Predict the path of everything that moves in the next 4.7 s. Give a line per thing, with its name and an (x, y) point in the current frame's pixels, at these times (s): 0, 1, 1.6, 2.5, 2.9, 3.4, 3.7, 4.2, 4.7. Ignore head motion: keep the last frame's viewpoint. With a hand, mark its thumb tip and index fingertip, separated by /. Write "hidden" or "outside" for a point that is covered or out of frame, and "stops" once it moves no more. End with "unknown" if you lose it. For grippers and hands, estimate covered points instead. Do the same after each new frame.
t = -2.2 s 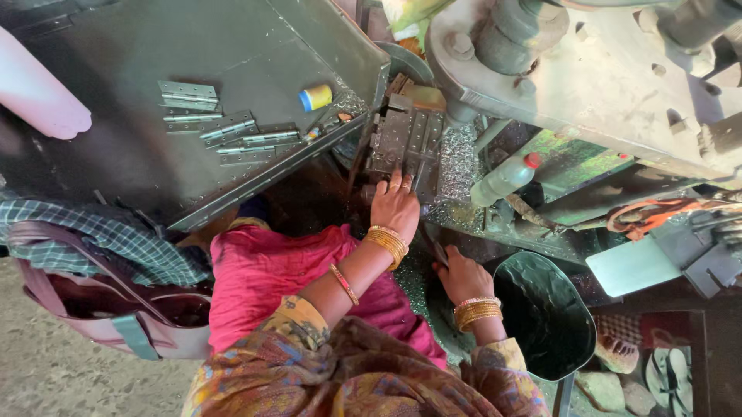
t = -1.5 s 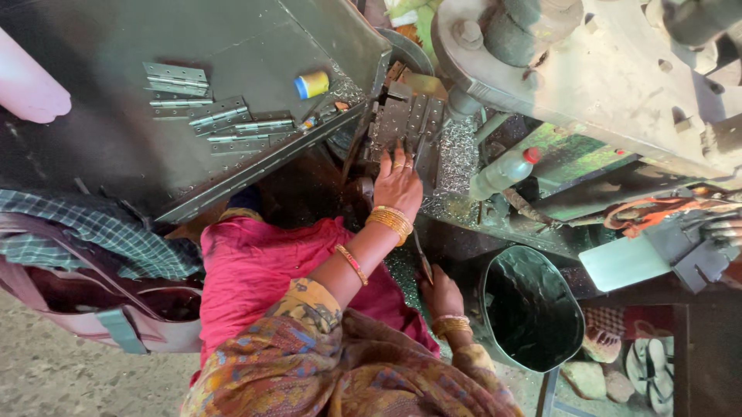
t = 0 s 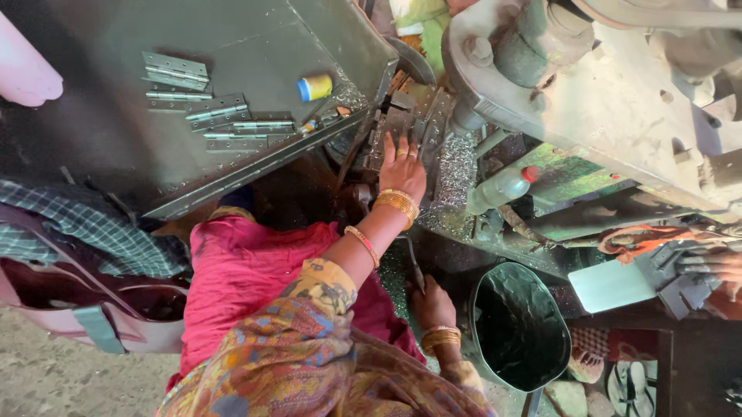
steel butt hinge: (420, 130) (418, 148) (426, 168) (420, 160) (426, 147) (425, 131) stops
left hand: (418, 163)/(416, 152) (412, 181)/(411, 162) (423, 186)/(420, 184) (412, 180)/(409, 171) (417, 174)/(412, 169) (415, 163)/(416, 147) (396, 142)/(397, 132) (253, 120)/(253, 113) (239, 128)/(237, 123)
right hand: (421, 281)/(429, 280) (422, 287)/(437, 278) (421, 276)/(438, 262) (417, 286)/(425, 277) (417, 287)/(422, 278) (423, 287)/(428, 282) (422, 288)/(433, 279) (446, 255)/(453, 251) (450, 258)/(455, 255)

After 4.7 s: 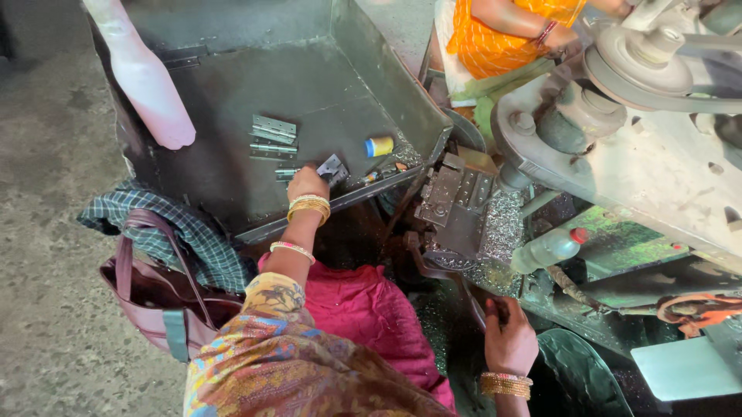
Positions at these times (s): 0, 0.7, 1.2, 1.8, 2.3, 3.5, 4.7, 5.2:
bent metal lever handle: (470, 299) (465, 291) (454, 311) (454, 310) (461, 304) (465, 292) (458, 313) (474, 303)
steel butt hinge: (330, 171) (452, 224) (461, 201) (462, 192) (468, 183) (456, 228) (474, 193) (484, 187)
left hand: (316, 176)/(315, 172) (452, 245)/(454, 234) (454, 231)/(449, 227) (455, 223)/(454, 217) (455, 213)/(459, 202) (445, 243)/(445, 234) (465, 218)/(463, 205) (469, 210)/(467, 196)
right hand: (491, 301)/(496, 300) (476, 301)/(486, 295) (453, 327)/(461, 322) (449, 330)/(456, 330) (456, 336)/(463, 332) (466, 310)/(483, 300) (457, 332)/(463, 323) (467, 327)/(477, 329)

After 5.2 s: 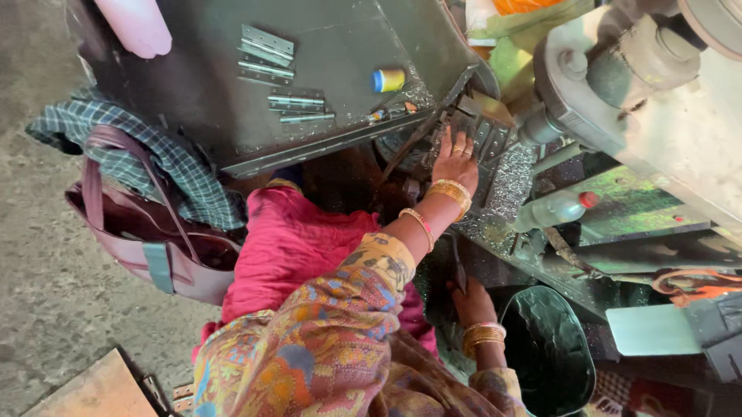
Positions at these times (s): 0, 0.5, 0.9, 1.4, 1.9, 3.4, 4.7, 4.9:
bent metal lever handle: (458, 262) (438, 260) (460, 260) (460, 262) (457, 260) (458, 266) (444, 253) (431, 264)
steel butt hinge: (487, 141) (469, 140) (469, 140) (469, 140) (469, 140) (469, 140) hidden hidden
steel butt hinge: (296, 101) (296, 101) (296, 101) (261, 114) (254, 118) (472, 242) (457, 153) (457, 146)
left hand: (465, 166)/(464, 150) (394, 132)/(397, 125) (260, 113)/(261, 113) (269, 133)/(254, 110) (238, 124)/(235, 102) (455, 245)/(461, 236) (438, 190)/(432, 184) (442, 185)/(437, 179)
right hand: (449, 286)/(458, 287) (442, 281)/(464, 273) (485, 260)/(494, 256) (485, 258)/(491, 255) (477, 270)/(484, 268) (459, 278)/(483, 241) (439, 269)/(454, 264) (430, 284)/(440, 281)

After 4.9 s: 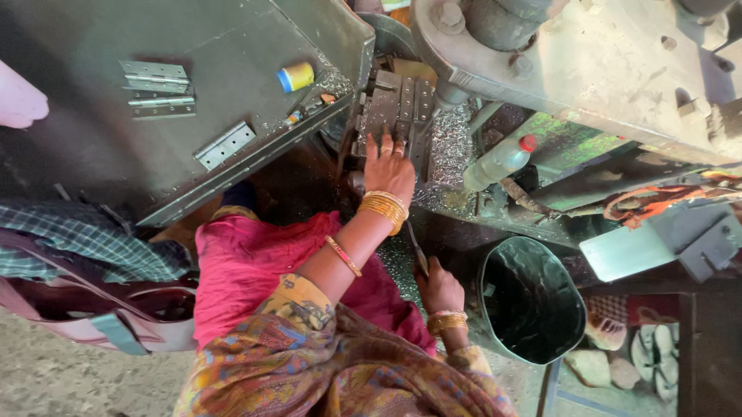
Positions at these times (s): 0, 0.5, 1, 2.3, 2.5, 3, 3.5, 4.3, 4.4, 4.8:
bent metal lever handle: (416, 248) (420, 246) (416, 249) (429, 247) (417, 254) (430, 234) (423, 234) (426, 248) (429, 237) (428, 240)
steel butt hinge: (406, 125) (408, 122) (404, 124) (420, 116) (414, 111) (408, 178) (413, 155) (409, 142) (411, 131) (415, 123)
left hand: (407, 166)/(401, 161) (399, 181)/(396, 163) (402, 167)/(397, 159) (416, 145)/(414, 134) (414, 141)/(414, 124) (394, 185)/(397, 176) (409, 162)/(412, 153) (405, 167)/(402, 158) (408, 159)/(403, 150) (411, 151)/(406, 143)
right hand: (418, 268)/(428, 263) (419, 262)/(426, 259) (416, 267)/(420, 266) (423, 268)/(434, 266) (421, 270)/(430, 262) (449, 236)/(460, 221) (441, 234)/(450, 225) (428, 270)/(433, 263) stops

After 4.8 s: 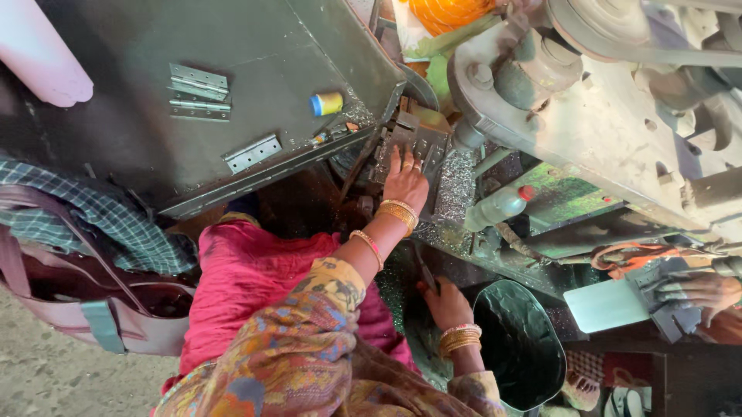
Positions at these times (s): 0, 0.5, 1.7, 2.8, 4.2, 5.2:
bent metal lever handle: (423, 269) (417, 277) (422, 252) (411, 281) (417, 277) (422, 262)
steel butt hinge: (252, 154) (252, 154) (243, 149) (420, 167) (425, 155) (411, 186)
left hand: (418, 182)/(413, 175) (418, 183)/(413, 176) (247, 154)/(249, 144) (411, 205)/(408, 190) (411, 182)/(413, 170) (403, 209)/(401, 205)
right hand: (417, 296)/(427, 295) (420, 294)/(428, 285) (440, 258)/(450, 250) (411, 304)/(421, 294) (418, 299)/(434, 283) (440, 269)/(449, 259)

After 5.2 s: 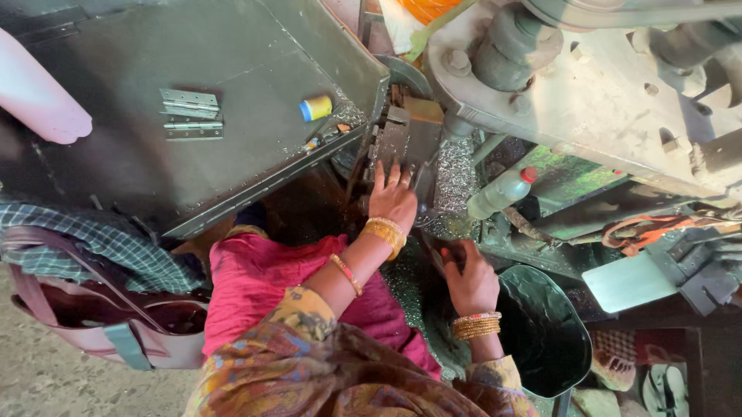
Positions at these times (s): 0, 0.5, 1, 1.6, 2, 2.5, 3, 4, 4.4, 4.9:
bent metal lever handle: (431, 253) (430, 262) (429, 261) (428, 272) (423, 269) (422, 267) (450, 249) (431, 242) (434, 245) (427, 272)
steel butt hinge: (413, 176) (412, 172) (418, 158) (426, 152) (418, 141) (418, 131) (423, 141) (423, 141) hidden hidden
small stack of steel hinges: (189, 103) (189, 103) (189, 103) (189, 103) (189, 103) (189, 103) (183, 97) (390, 147) (414, 168) (413, 160)
steel butt hinge: (194, 129) (194, 129) (194, 129) (194, 129) (194, 129) (194, 129) (214, 118) (239, 168) stops
left hand: (407, 200)/(405, 195) (412, 196)/(404, 189) (416, 185)/(412, 178) (417, 179)/(415, 166) (416, 170)/(414, 161) (409, 162)/(410, 151) (217, 119)/(194, 83) (388, 169)/(397, 160) (414, 200)/(410, 189) (414, 188)/(408, 181)
right hand: (450, 257)/(459, 247) (424, 281)/(438, 278) (428, 287)/(439, 281) (425, 288)/(433, 287) (425, 286)/(433, 283) (418, 293)/(426, 286) (478, 242)/(484, 235) (450, 237)/(458, 235) (450, 246)/(462, 238) (427, 291)/(433, 283)

